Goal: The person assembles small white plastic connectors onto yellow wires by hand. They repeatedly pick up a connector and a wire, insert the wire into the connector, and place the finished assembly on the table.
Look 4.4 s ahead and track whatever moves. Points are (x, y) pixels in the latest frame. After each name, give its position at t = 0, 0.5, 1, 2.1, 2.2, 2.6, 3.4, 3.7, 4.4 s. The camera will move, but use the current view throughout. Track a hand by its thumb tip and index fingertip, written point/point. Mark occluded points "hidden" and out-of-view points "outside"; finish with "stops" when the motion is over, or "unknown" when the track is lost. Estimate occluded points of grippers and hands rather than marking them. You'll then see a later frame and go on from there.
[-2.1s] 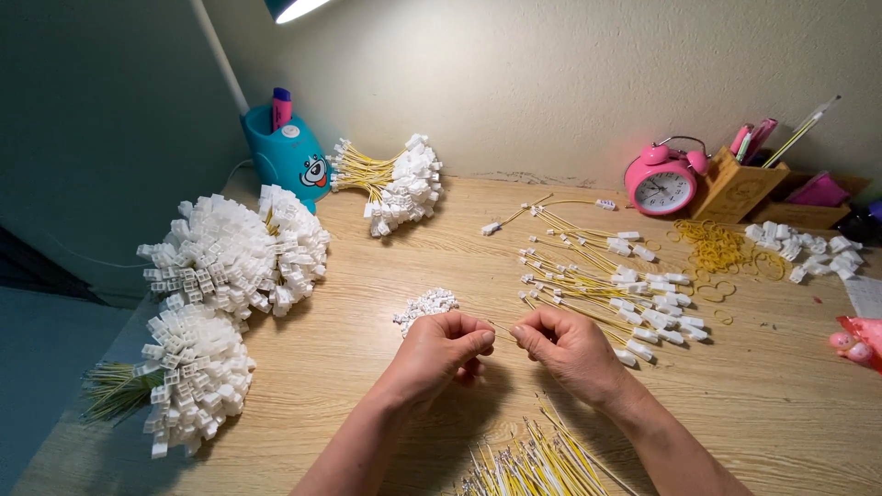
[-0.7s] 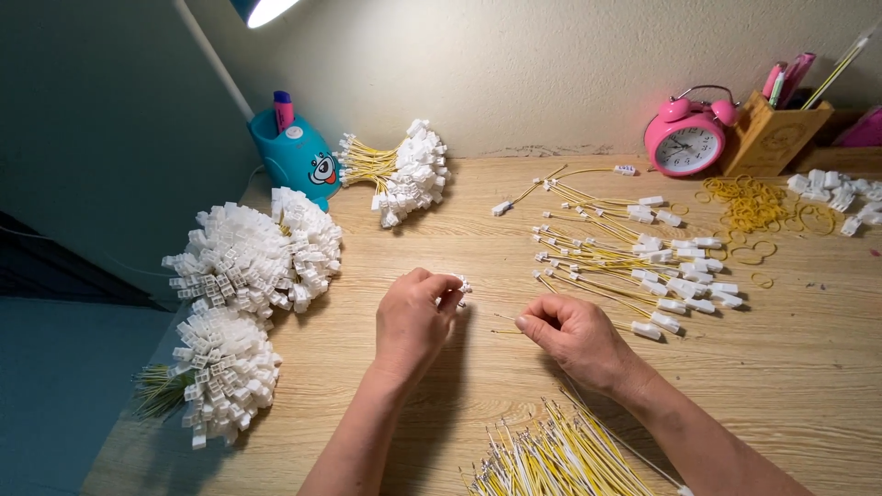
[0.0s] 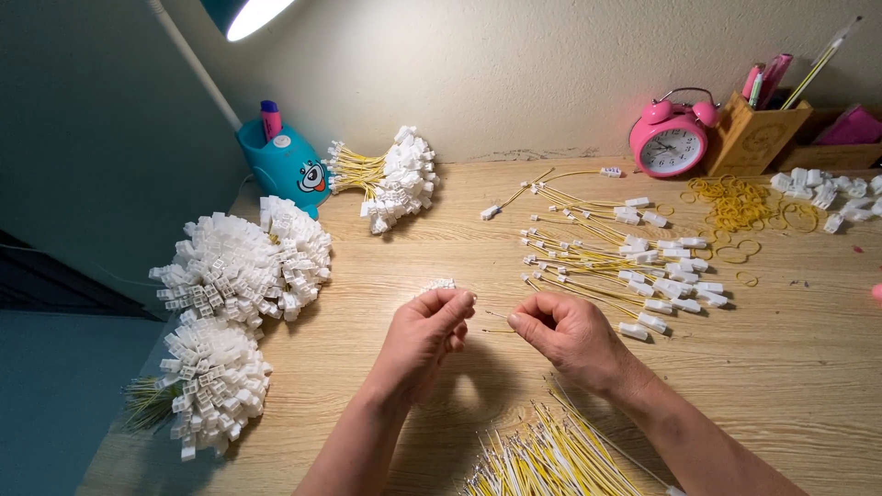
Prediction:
small white connector: (471, 295) (485, 313) (487, 316) (488, 319) (489, 320) (492, 320) (497, 321) (489, 316) (486, 315)
left hand: (472, 294)/(472, 300) (480, 313)/(486, 318) (482, 316)/(487, 320) (482, 319)/(490, 322) (484, 320)/(490, 323) (486, 320)/(492, 326) (492, 320)/(495, 328) (484, 316)/(488, 324) (484, 314)/(489, 326)
right hand: (514, 320)/(513, 327) (516, 321)/(522, 333) (516, 324)/(524, 336) (517, 324)/(524, 338) (516, 324)/(524, 339) (516, 325)/(526, 341) (516, 323)/(525, 339) (506, 339)/(506, 337) (509, 332)/(515, 333)

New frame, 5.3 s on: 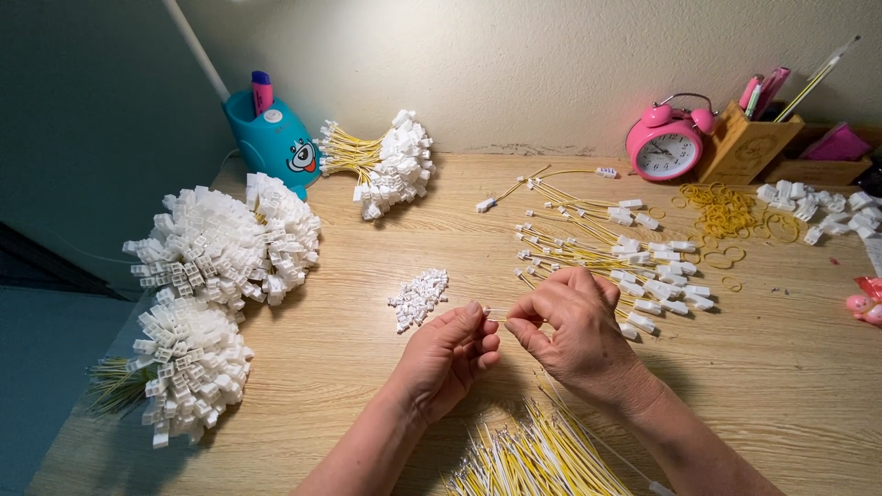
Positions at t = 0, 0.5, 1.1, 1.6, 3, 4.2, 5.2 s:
yellow and white wire pair with plug: (503, 321) (505, 318) (507, 319) (506, 320) (532, 285) stops
small white connector: (485, 310) (487, 312) (489, 315) (493, 318) (521, 273) stops
yellow and white wire pair with plug: (601, 442) (601, 442) (601, 442) (601, 442) (617, 458) (534, 342) (497, 322)
left hand: (479, 308)/(485, 317) (482, 310)/(488, 320) (485, 313)/(491, 323) (488, 315)/(492, 326) (557, 383)/(563, 372) (497, 305)/(504, 314) (486, 310)/(482, 298)
right hand: (510, 325)/(517, 325) (510, 320)/(520, 327) (516, 320)/(523, 329) (515, 321)/(524, 333) (644, 468)/(653, 459) (563, 341)/(564, 357) (500, 320)/(502, 333)

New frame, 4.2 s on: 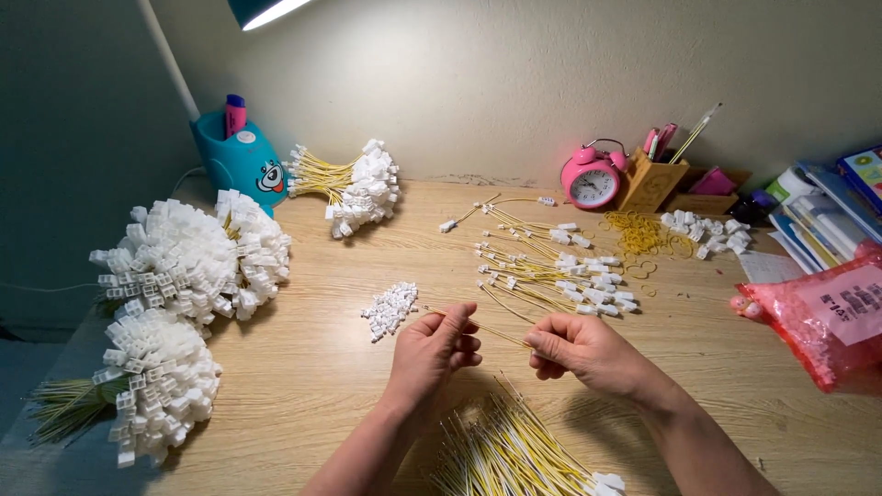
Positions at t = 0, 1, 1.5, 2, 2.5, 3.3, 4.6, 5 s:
yellow and white wire pair with plug: (502, 336) (467, 321) (464, 318) (472, 317) (473, 321) (481, 311) stops
left hand: (469, 305)/(474, 315) (458, 312)/(453, 302) (458, 318)/(447, 300) (379, 274)/(375, 264) (415, 309)/(413, 311) (443, 298)/(449, 295) (459, 310)/(455, 305) (461, 309)/(456, 306)
right hand: (526, 335)/(526, 350) (471, 320)/(472, 333) (470, 318)/(473, 331) (478, 325)/(478, 330) (481, 327)/(481, 334) (486, 315)/(493, 328) (484, 316)/(494, 328) (489, 310)/(493, 321)

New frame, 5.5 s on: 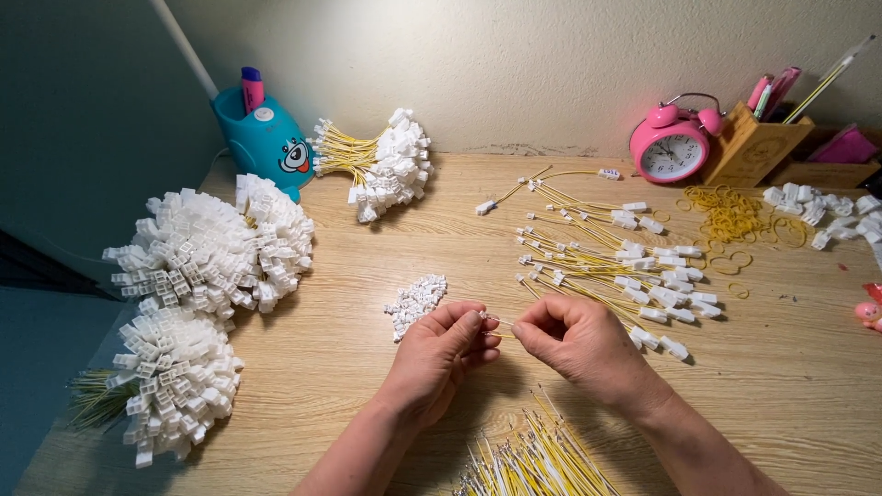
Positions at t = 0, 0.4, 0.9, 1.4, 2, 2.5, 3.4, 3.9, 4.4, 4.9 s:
small white connector: (482, 314) (488, 320) (492, 329) (494, 331) (496, 338) (492, 332) (487, 325) (491, 325) stops
left hand: (477, 314)/(483, 311) (483, 319)/(490, 320) (488, 326)/(492, 328) (491, 332)/(492, 330) (491, 338)/(493, 334) (489, 334)/(486, 321) (483, 324)/(477, 308) (484, 325)/(480, 309) stops
right hand: (516, 330)/(521, 341) (523, 330)/(527, 343) (530, 333)/(533, 344) (538, 336)/(539, 347) (535, 340)/(538, 353) (527, 338)/(526, 347) (509, 357)/(496, 342) (522, 334)/(528, 336) stops

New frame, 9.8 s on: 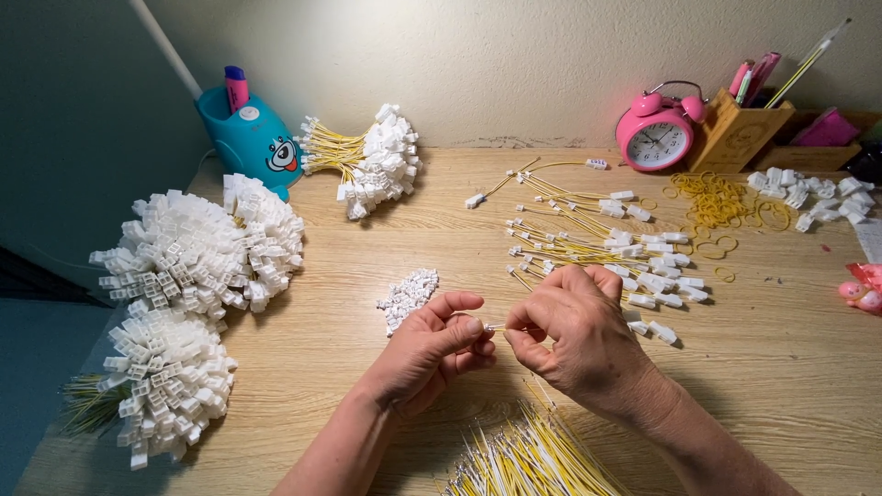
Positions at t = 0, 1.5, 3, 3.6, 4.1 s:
yellow and white wire pair with plug: (503, 328) (510, 338) (519, 324) (521, 328) (519, 316)
left hand: (478, 327)/(477, 305) (489, 331)/(484, 304) (485, 322)/(481, 298) (489, 327)/(482, 298) (491, 314)/(500, 318)

